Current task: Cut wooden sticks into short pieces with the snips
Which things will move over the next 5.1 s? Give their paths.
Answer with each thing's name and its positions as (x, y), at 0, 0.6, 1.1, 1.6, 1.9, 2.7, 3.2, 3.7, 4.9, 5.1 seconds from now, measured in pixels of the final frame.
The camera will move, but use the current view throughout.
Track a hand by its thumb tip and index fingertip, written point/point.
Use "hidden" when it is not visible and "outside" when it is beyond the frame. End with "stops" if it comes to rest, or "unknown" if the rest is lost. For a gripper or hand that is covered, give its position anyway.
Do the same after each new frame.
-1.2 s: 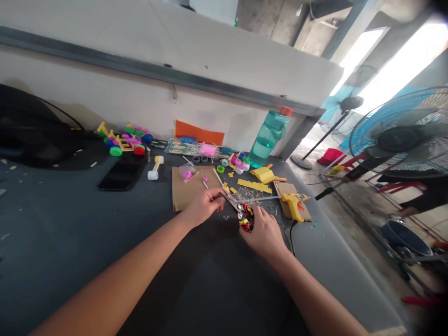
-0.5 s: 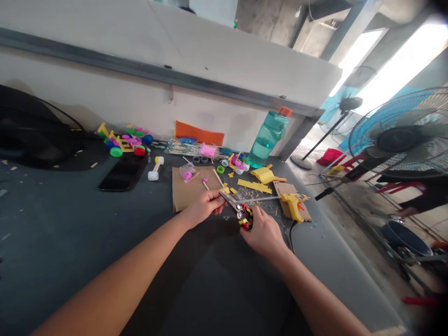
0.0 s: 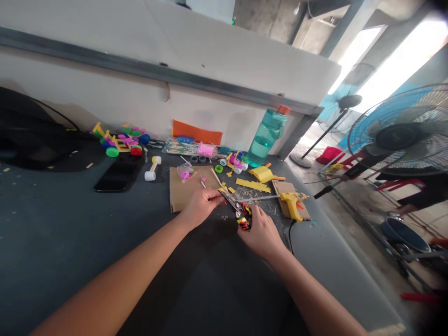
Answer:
left hand: (224, 198)/(226, 204) (224, 198)/(226, 204) (224, 198)/(227, 201) (225, 197)/(230, 197) (224, 196)/(228, 199) (223, 198)/(223, 204) (224, 203)/(223, 207) (223, 202)/(225, 203) (220, 207)/(221, 207) (218, 208)/(219, 207)

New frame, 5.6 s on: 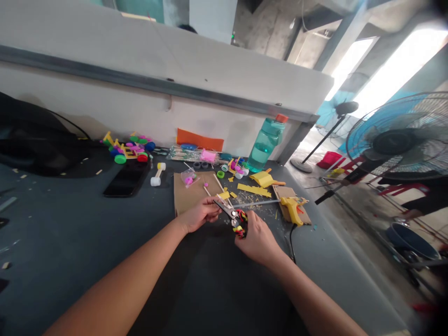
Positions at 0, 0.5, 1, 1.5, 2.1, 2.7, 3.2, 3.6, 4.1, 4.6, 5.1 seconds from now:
snips with yellow and black handles: (237, 220) (263, 208) (263, 206) (249, 218) (247, 218) (248, 219) (251, 218) stops
short thin wooden stick: (216, 203) (214, 194) (215, 190) (224, 192) (224, 193) (225, 193) stops
left hand: (224, 207)/(224, 209) (216, 191)/(217, 197) (218, 192)/(218, 195) (224, 193)/(225, 197) (225, 195)/(224, 199) (226, 194)/(227, 199) (227, 194)/(226, 205) (228, 195)/(226, 206) (228, 196)/(223, 208) (228, 193)/(228, 204) (228, 196)/(225, 207)
right hand: (242, 234)/(244, 222) (256, 216)/(252, 208) (255, 216)/(251, 211) (251, 229)/(250, 224) (249, 230)/(249, 225) (250, 228)/(252, 228) (252, 228)/(253, 232) (249, 232)/(254, 240) (248, 230)/(253, 240) (248, 230)/(251, 237) (247, 230)/(251, 236)

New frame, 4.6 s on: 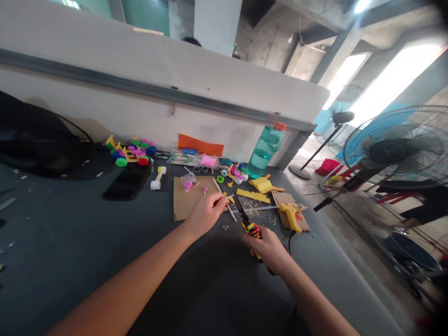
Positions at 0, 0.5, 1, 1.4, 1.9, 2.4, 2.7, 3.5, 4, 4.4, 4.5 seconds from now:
snips with yellow and black handles: (250, 228) (251, 227) (250, 229) (250, 229) (250, 227) (250, 226) (251, 227) (257, 221) (249, 221) stops
left hand: (227, 198)/(227, 209) (228, 201)/(224, 212) (228, 199)/(227, 209) (229, 201)/(226, 209) (230, 200)/(230, 207) (230, 200)/(230, 209) (229, 202)/(225, 212) (231, 200)/(235, 205) stops
right hand: (246, 236)/(250, 243) (245, 236)/(250, 243) (245, 236)/(249, 243) (245, 237)/(249, 243) (245, 235)/(251, 244) (244, 236)/(249, 242) (244, 235)/(249, 242) (250, 231)/(251, 232) (249, 233)/(253, 222) stops

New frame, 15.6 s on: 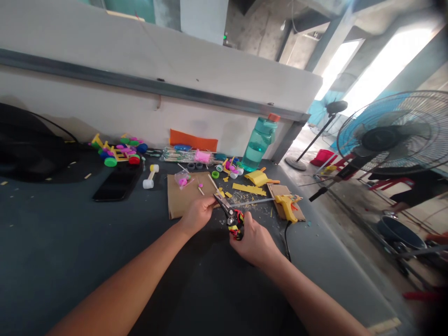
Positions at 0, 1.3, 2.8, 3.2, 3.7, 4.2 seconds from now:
snips with yellow and black handles: (234, 221) (249, 211) (259, 215) stops
short thin wooden stick: (215, 198) (193, 180) (220, 203) (221, 202) (219, 206) (222, 204)
short pale wooden stick piece: (201, 190) (202, 193) (224, 204) (224, 203) (222, 207) (225, 205)
left hand: (215, 203)/(224, 202) (198, 181)/(198, 180) (224, 205)/(222, 206) (225, 204)/(225, 204) (220, 210)/(225, 207) (220, 211)/(224, 203)
right hand: (235, 233)/(242, 225) (243, 217)/(258, 209) (224, 206)/(223, 207) (226, 207)/(222, 207) (222, 210)/(220, 206) (224, 209)/(223, 209)

